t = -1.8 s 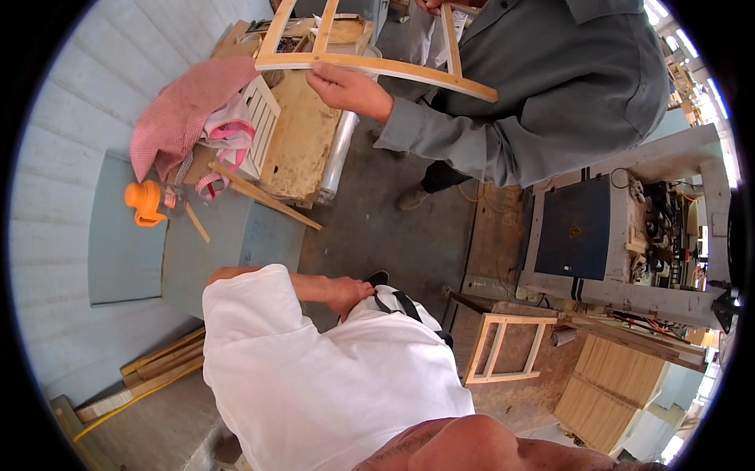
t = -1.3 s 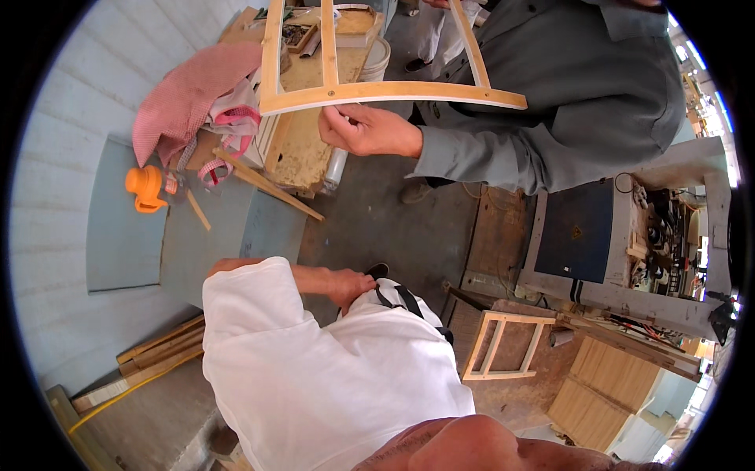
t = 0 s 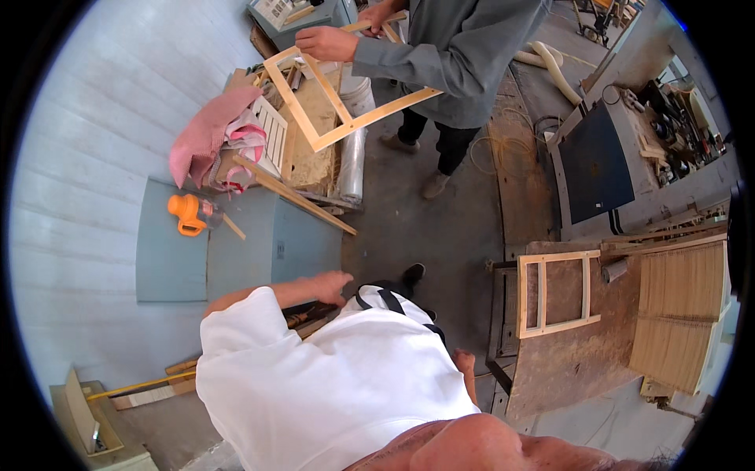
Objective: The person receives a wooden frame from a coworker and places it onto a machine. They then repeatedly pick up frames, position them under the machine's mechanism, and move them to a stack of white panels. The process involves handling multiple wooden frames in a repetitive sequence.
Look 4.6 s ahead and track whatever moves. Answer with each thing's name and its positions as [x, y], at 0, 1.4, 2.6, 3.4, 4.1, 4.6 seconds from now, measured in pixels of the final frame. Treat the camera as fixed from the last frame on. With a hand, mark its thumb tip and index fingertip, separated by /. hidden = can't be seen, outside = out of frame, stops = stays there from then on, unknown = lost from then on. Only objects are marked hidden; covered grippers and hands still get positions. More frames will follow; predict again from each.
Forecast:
light wooden frame with crossbars: [352, 82] [352, 82] [352, 82] [352, 82] [338, 74] [369, 176]
left hand: [346, 303]/[353, 281] [383, 244]/[380, 245] [377, 185]/[377, 190] [398, 237]/[392, 234] [348, 100]/[345, 77] [487, 274]/[500, 259]
right hand: [452, 352]/[452, 352] [451, 329]/[452, 332] [448, 329]/[447, 331] [440, 343]/[437, 347] [436, 333]/[433, 336] [437, 355]/[433, 357]

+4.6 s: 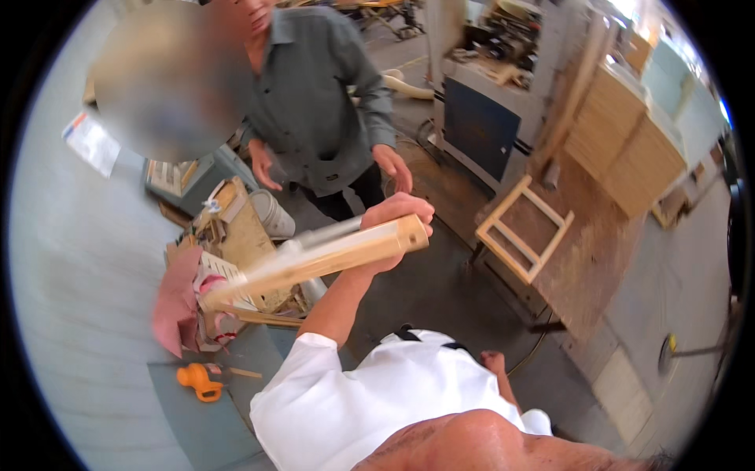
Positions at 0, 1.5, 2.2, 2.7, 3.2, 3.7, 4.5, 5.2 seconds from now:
light wooden frame with crossbars: [319, 256] [655, 330] [672, 134] [630, 104] [654, 122] stops
left hand: [430, 233]/[428, 217] [665, 304]/[663, 298] [658, 121]/[661, 131] [627, 95]/[619, 98] [674, 149]/[659, 138] [674, 146]/[660, 138] [673, 148]/[655, 137] [635, 241]/[634, 242]
right hand: [482, 353]/[480, 357] [662, 370]/[665, 374] [668, 320]/[669, 320] [650, 334]/[649, 337] [677, 192]/[674, 187] [669, 119]/[664, 113] [672, 119]/[663, 114] [655, 124]/[654, 126]

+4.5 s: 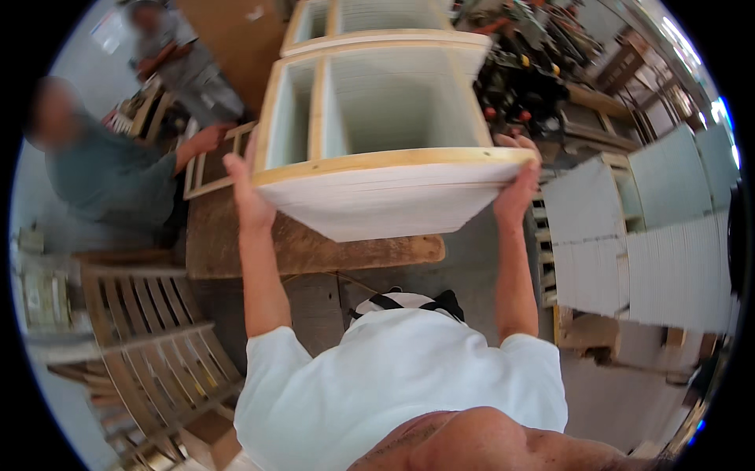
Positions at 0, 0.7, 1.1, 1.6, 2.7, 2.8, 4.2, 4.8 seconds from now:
light wooden frame with crossbars: [377, 106] [411, 96] stops
light wooden frame with crossbars: hidden hidden hidden [695, 164] [579, 56] [573, 55] [525, 48] [508, 20]
left hand: [222, 161]/[259, 132] [363, 300]/[356, 297] [451, 251]/[452, 259] [477, 198]/[471, 206] [565, 54]/[566, 58] [557, 55]/[559, 57] [506, 56]/[504, 55] [489, 28]/[489, 31]
right hand: [535, 161]/[517, 137] [600, 210]/[600, 213] [624, 173]/[628, 173] [695, 165]/[703, 165] [598, 78]/[595, 66] [590, 78]/[587, 66] [543, 71]/[539, 63] [516, 36]/[514, 33]

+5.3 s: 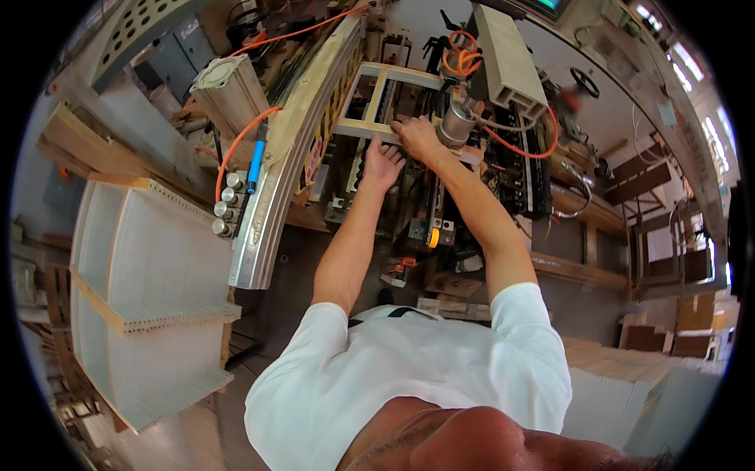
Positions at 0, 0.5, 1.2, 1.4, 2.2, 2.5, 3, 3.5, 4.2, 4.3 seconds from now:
light wooden frame with crossbars: [399, 108] [390, 173] [331, 322] [318, 342] [310, 337] [310, 327] [261, 330] [117, 386] [99, 346] [99, 346]
light wooden frame with crossbars: [401, 104] [405, 105] [404, 110] [398, 109] [391, 114] [397, 108] [408, 103] [413, 115] stops
left hand: [374, 133]/[390, 142] [371, 187]/[388, 188] [306, 351]/[320, 346] [290, 348]/[297, 349] [290, 341]/[296, 341] [296, 334]/[301, 333] [282, 375]/[280, 364] [102, 428]/[103, 415] [95, 434]/[83, 415] [128, 446]/[117, 425]
right hand: [405, 137]/[398, 126] [408, 138]/[402, 130] [402, 131]/[395, 121] [399, 136]/[394, 124] [398, 136]/[398, 122] [399, 136]/[398, 125] [402, 135]/[405, 116] [323, 209]/[326, 196] [362, 333]/[365, 324] [360, 339]/[363, 327]

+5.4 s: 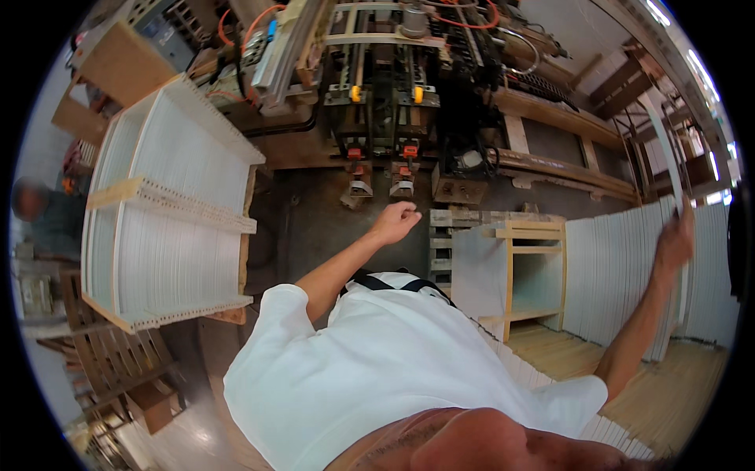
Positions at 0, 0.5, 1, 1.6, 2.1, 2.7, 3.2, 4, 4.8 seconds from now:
light wooden frame with crossbars: [380, 24] [380, 24] [380, 24] [380, 24] [380, 24] [380, 24] [374, 21] [370, 117] [321, 231]
light wooden frame with crossbars: [670, 183] [456, 102] [399, 85] [385, 81] [386, 80] [381, 32] [379, 28] [373, 29] [368, 30]
left hand: [421, 216]/[416, 208] [418, 113]/[432, 110] [352, 103]/[363, 98] [343, 97]/[353, 92] [342, 96]/[352, 90] [344, 49]/[355, 51] [356, 41]/[375, 48] [356, 167]/[369, 163] [318, 235]/[319, 235]
right hand: [678, 219]/[683, 198] [468, 133]/[459, 111] [405, 123]/[408, 108] [393, 113]/[394, 100] [395, 110]/[394, 97] [391, 47]/[390, 44] [383, 42]/[378, 37] [380, 43]/[374, 40] [378, 46]/[370, 39]

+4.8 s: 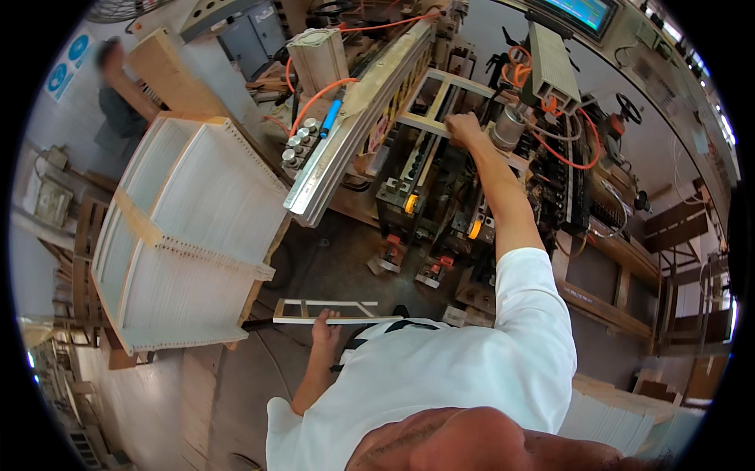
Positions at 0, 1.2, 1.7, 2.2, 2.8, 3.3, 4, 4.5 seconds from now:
light wooden frame with crossbars: [330, 312] [160, 287] [168, 161] stops
light wooden frame with crossbars: hidden hidden hidden hidden hidden [621, 469] [523, 258] [451, 204]
left hand: [327, 310]/[328, 309] [148, 351]/[147, 330] [119, 180]/[127, 193] [185, 176]/[174, 170] [328, 266]/[330, 256] [397, 303]/[399, 294] [463, 257]/[482, 260] [396, 202]/[412, 201]
right hand: [457, 138]/[452, 125] [440, 119]/[445, 101] [415, 226]/[420, 215] [452, 280]/[458, 273] [576, 321]/[587, 316] [623, 457]/[630, 464] [513, 298]/[512, 274] [439, 262]/[449, 246]

